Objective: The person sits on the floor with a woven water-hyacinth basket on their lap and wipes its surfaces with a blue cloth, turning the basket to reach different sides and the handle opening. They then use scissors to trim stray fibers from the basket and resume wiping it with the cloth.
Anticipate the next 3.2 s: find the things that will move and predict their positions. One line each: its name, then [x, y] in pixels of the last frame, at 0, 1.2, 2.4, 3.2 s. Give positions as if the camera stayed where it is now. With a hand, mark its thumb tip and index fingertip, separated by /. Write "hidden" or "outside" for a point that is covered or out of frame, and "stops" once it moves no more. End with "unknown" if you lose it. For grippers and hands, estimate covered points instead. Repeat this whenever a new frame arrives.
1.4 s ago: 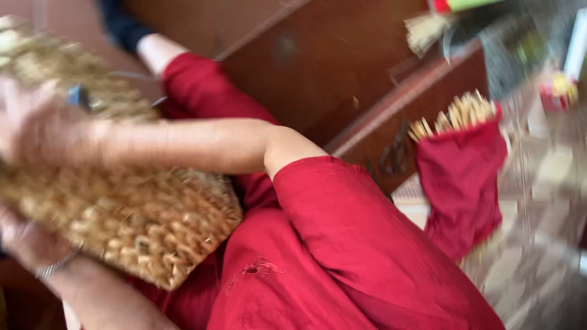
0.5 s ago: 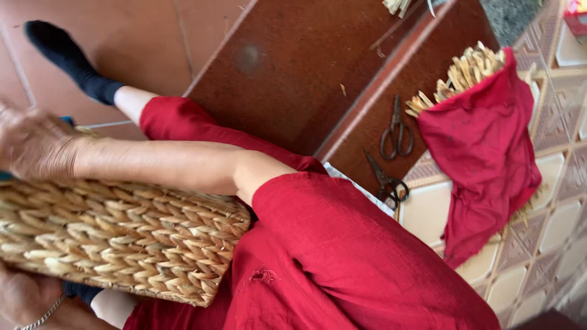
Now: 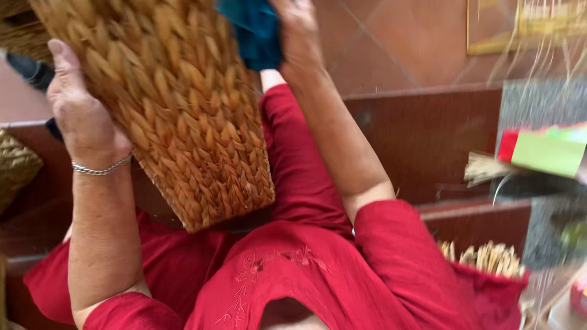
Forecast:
woven water-hyacinth basket: [174, 101] [172, 109] [164, 118] [165, 132]
blue cloth: [252, 32] [150, 128] hidden [144, 27]
left hand: [62, 61]/[99, 47] [164, 188]/[171, 167] [128, 170]/[150, 150] [94, 85]/[101, 72]
right hand: outside [181, 131]/[136, 121] unknown

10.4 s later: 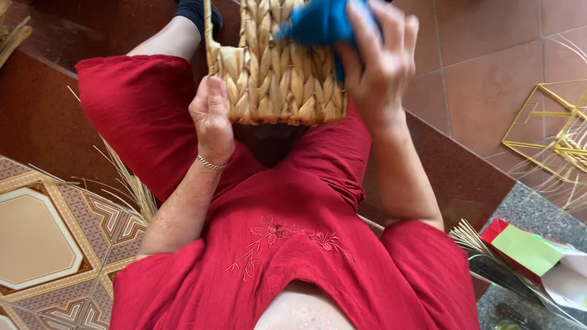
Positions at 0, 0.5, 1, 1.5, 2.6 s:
woven water-hyacinth basket: [275, 55] [186, 70] [200, 83] [215, 87] [227, 92]
blue cloth: [326, 25] [313, 73] [332, 76] [340, 66] [235, 86]
left hand: [209, 82]/[223, 89] [70, 105]/[71, 78] [88, 108]/[111, 103] [133, 119]/[124, 101] [161, 111]/[139, 95]
right hand: [348, 46]/[358, 21] [321, 57]/[315, 55] [323, 70]/[328, 60] [333, 67]/[351, 45] [239, 112]/[238, 81]

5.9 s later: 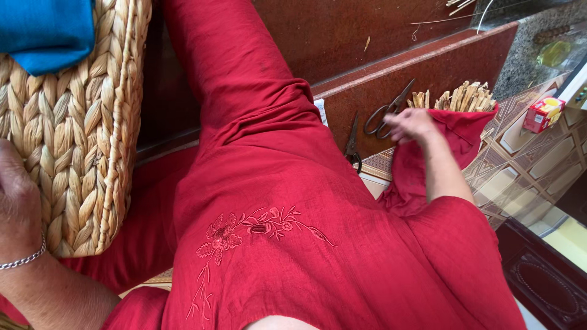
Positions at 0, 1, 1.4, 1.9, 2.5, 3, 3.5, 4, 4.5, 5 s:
woven water-hyacinth basket: [69, 124] outside outside outside outside outside outside outside outside outside
large dark metal scissors: [390, 110] [390, 110] outside [67, 21] [72, 46] [87, 44] [48, 53] [36, 54] [35, 58] outside
left hand: [9, 175]/[8, 170] outside outside [140, 77]/[111, 49] [142, 91]/[121, 66] [7, 114]/outside outside outside outside unknown
right hand: [387, 119]/[395, 124] [381, 79]/[389, 70] outside outside [143, 35]/outside [145, 77]/[96, 21] [116, 85]/[37, 34] [113, 83]/[26, 37] [104, 82]/[24, 38] [85, 85]/outside

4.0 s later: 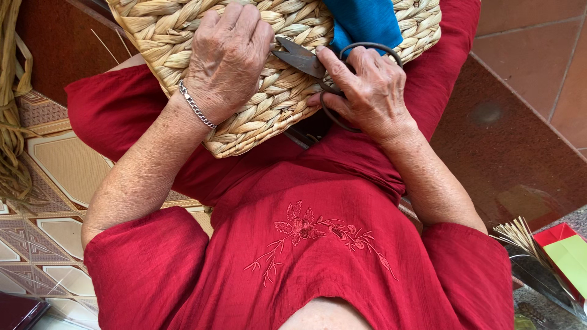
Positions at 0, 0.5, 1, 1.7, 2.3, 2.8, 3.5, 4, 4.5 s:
woven water-hyacinth basket: [275, 60] [276, 58] [279, 39] [281, 32] [287, 32] [284, 33] [283, 28] [286, 30] [277, 25]
large dark metal scissors: [326, 73] [320, 70] [319, 60] [260, 55] [249, 55] [247, 51] [266, 46] [273, 47] [260, 45]
right hand: [313, 101]/[321, 51] [309, 94]/[316, 46] [306, 92]/[314, 34] [255, 85]/[245, 27] [243, 83]/[231, 23] [236, 81]/[227, 19] [259, 78]/[250, 13] [264, 79]/[254, 15] [255, 76]/[239, 15]

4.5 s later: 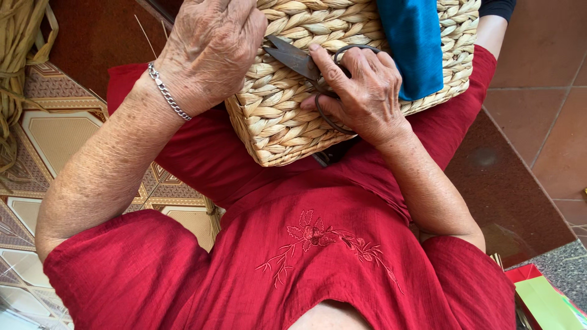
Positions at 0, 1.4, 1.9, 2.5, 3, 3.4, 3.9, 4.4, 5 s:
woven water-hyacinth basket: [349, 66] [340, 63] [341, 63] [339, 60] [338, 46] [332, 43] [320, 34] [309, 25] [284, 9]
large dark metal scissors: [319, 75] [312, 67] [309, 68] [379, 57] [325, 59] [312, 47] [286, 36] [275, 38] [273, 39]
left hand: [249, 37]/[247, 31] [232, 48]/[205, 17] [239, 53]/[206, 17] [229, 37]/[207, 21] [212, 0]/outside outside outside outside outside
right hand: [306, 100]/[314, 50] [298, 96]/[307, 35] [296, 91]/[301, 32] [353, 67]/[377, 14] [310, 85]/[325, 21] [299, 74]/[309, 6] [284, 63]/outside [269, 68]/[253, 4] [273, 74]/outside

